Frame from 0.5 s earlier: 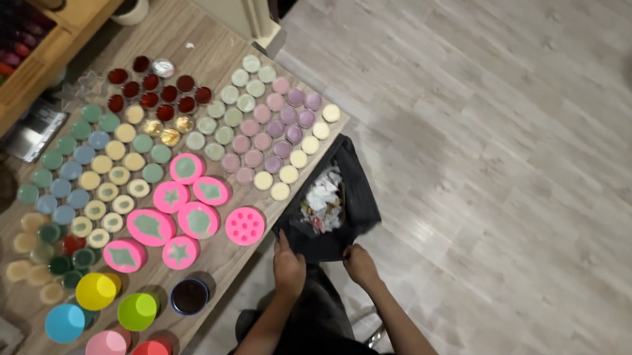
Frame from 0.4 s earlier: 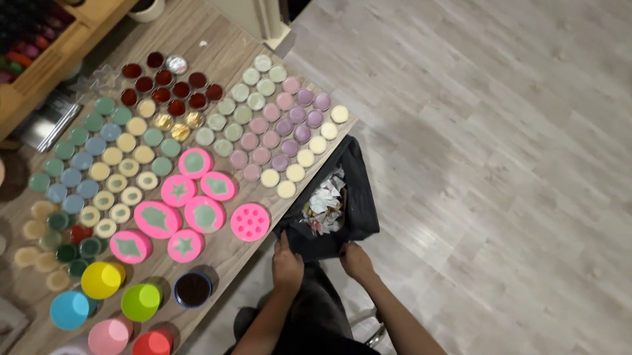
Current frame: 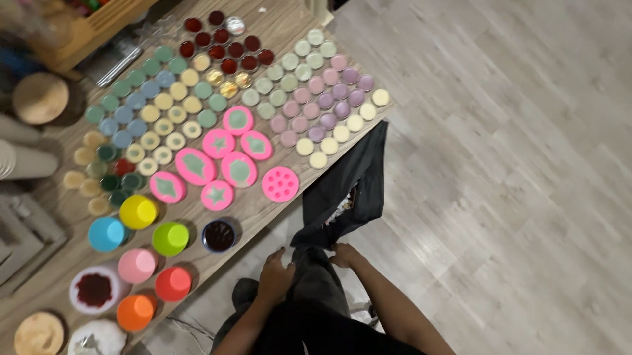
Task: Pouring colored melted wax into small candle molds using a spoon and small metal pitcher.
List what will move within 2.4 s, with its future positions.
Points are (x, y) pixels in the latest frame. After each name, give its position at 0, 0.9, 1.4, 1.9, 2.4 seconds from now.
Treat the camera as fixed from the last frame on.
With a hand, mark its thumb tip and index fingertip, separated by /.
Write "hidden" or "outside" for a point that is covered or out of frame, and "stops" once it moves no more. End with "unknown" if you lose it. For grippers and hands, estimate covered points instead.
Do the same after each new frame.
black trash bag: (344, 192) (314, 263) stops
left hand: (290, 263)/(281, 248) outside outside outside outside
right hand: (330, 260)/(331, 248) (223, 337)/(223, 335) outside outside outside

